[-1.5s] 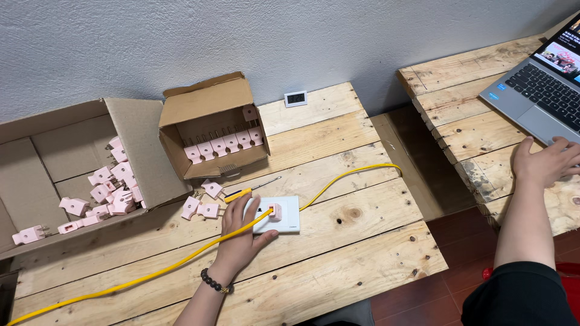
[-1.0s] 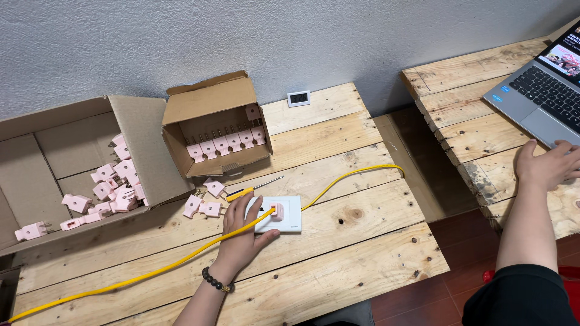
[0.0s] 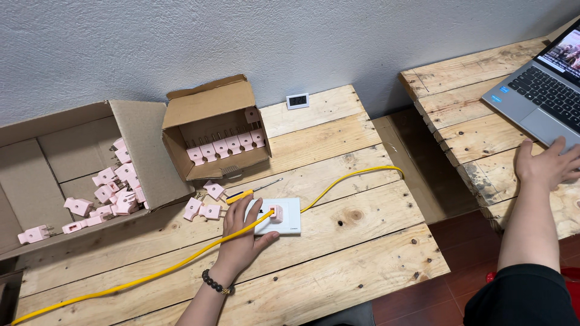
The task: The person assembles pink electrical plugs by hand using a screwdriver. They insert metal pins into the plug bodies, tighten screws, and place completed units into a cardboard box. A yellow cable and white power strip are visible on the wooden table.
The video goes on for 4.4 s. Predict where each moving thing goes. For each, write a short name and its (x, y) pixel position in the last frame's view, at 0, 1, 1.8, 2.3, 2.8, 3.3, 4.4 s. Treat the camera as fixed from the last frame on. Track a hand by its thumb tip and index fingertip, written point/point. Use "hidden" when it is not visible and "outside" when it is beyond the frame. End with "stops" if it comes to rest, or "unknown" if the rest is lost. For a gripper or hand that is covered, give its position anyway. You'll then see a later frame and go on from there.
right hand: (528, 134)/(562, 134) (530, 129)/(558, 131) (528, 127)/(555, 132) (529, 131)/(570, 125) (529, 127)/(556, 135) (534, 130)/(561, 135) (536, 132)/(571, 133)

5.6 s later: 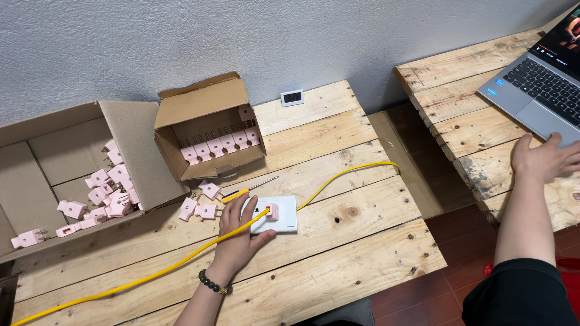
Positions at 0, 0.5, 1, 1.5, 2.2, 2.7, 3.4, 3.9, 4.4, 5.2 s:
pink plug body: (273, 211) (273, 211) (273, 211) (273, 211) (273, 211) (273, 211) (273, 211) (273, 211) (273, 211) (262, 216)
left hand: (273, 232)/(256, 199) (273, 231)/(255, 199) (273, 231)/(255, 199) (273, 231)/(254, 198) (273, 231)/(257, 200) (273, 232)/(257, 201) (273, 232)/(257, 201) (273, 232)/(257, 201) (275, 233)/(258, 201) (246, 215)/(258, 207)

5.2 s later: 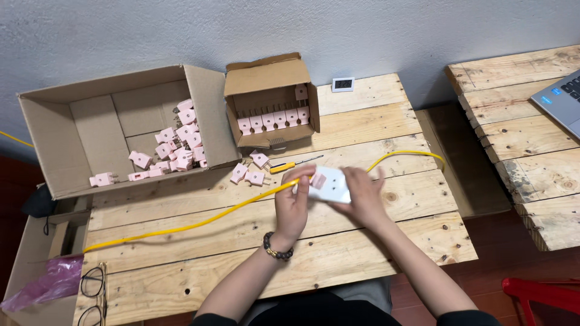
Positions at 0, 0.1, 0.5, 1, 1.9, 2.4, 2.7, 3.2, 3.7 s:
white power socket with yellow lead: (330, 185) (341, 166) (368, 140) stops
yellow-handled screwdriver: (293, 165) (293, 165) (293, 165) (293, 165) (289, 172) (291, 193) (291, 190) (281, 179) (279, 179)
left hand: (305, 176)/(315, 172) (300, 173)/(310, 166) (305, 191)/(309, 184) (310, 194)/(311, 189) (278, 180)/(284, 169) (284, 201)/(286, 192) (283, 200)/(288, 186) (274, 181)/(279, 175) (272, 181)/(274, 167)
right hand: (329, 203)/(342, 169) (342, 189)/(363, 159) (359, 156)/(390, 137) (324, 177)/(318, 176) (328, 177)/(317, 164) (325, 179)/(318, 165) (325, 180)/(325, 166) (319, 175)/(324, 161) (313, 176)/(319, 161)

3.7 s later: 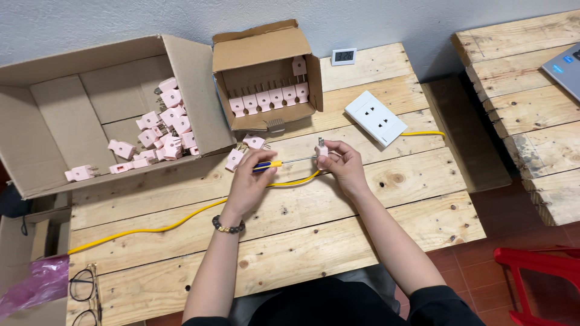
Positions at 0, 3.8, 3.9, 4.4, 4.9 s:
yellow-handled screwdriver: (279, 163) (295, 156) stops
left hand: (274, 166)/(276, 151) (286, 170)/(282, 163) stops
right hand: (317, 158)/(322, 142) outside outside outside unknown

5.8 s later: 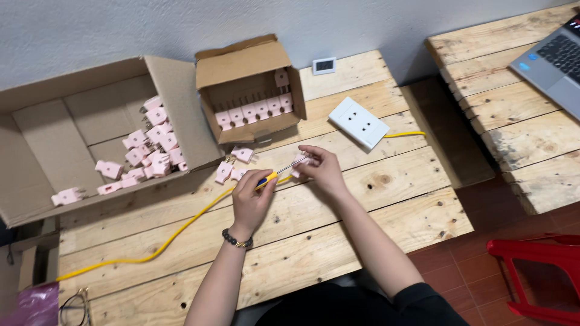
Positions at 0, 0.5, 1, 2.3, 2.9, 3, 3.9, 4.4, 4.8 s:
long yellow cable: (183, 228) (173, 220) (184, 223) (185, 225) stops
yellow-handled screwdriver: (275, 175) (261, 172) (262, 175) (263, 176) (267, 178) (267, 177) (268, 178) (265, 178) (264, 176)
left hand: (275, 179)/(272, 172) (262, 176)/(259, 168) (261, 179)/(260, 172) (254, 174)/(260, 176) (267, 183)/(266, 175) (267, 183)/(267, 175) (258, 176)/(265, 178) (257, 175)/(262, 174) (262, 178)/(261, 166)
right hand: (293, 171)/(298, 150) (307, 162)/(297, 146) (310, 157)/(297, 144) (304, 160)/(299, 144) (310, 154)/(297, 143) (309, 154)/(297, 144) (305, 163)/(304, 145) stops

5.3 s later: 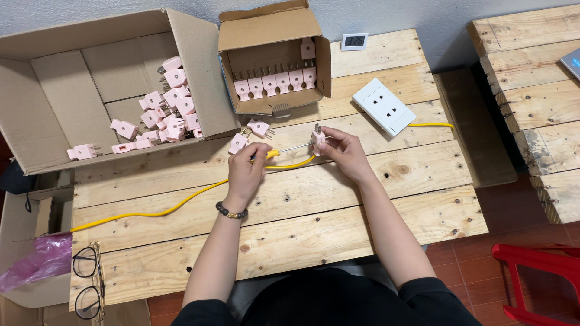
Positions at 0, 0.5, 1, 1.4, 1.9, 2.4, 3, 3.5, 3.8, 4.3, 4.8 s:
pink plug body: (318, 142) (319, 141) (323, 139) (310, 132) stops
pink plug cover half: hidden hidden hidden (327, 131) (352, 133) (343, 131) (352, 129) stops
yellow-handled screwdriver: (276, 152) (276, 153) (279, 150) (277, 147) (272, 147) (288, 159) (280, 156) (284, 163) (288, 170) (279, 152) (280, 151)
left hand: (268, 146)/(273, 148) (270, 149)/(274, 146) (276, 153)/(278, 146) (271, 148)/(274, 143) (282, 153)/(274, 143) (287, 162)/(283, 156) (279, 155)/(278, 153) (283, 162)/(281, 160) (285, 167)/(285, 164) (278, 156)/(278, 148) (274, 156)/(281, 149)
right hand: (317, 144)/(316, 126) (316, 143)/(315, 125) (315, 142)/(318, 126) (321, 132)/(322, 124) (339, 122)/(338, 118) (338, 132)/(343, 116) (315, 142)/(313, 138) (331, 129)/(324, 128) (325, 131)/(325, 129) (323, 134)/(322, 130) (320, 137)/(321, 135)

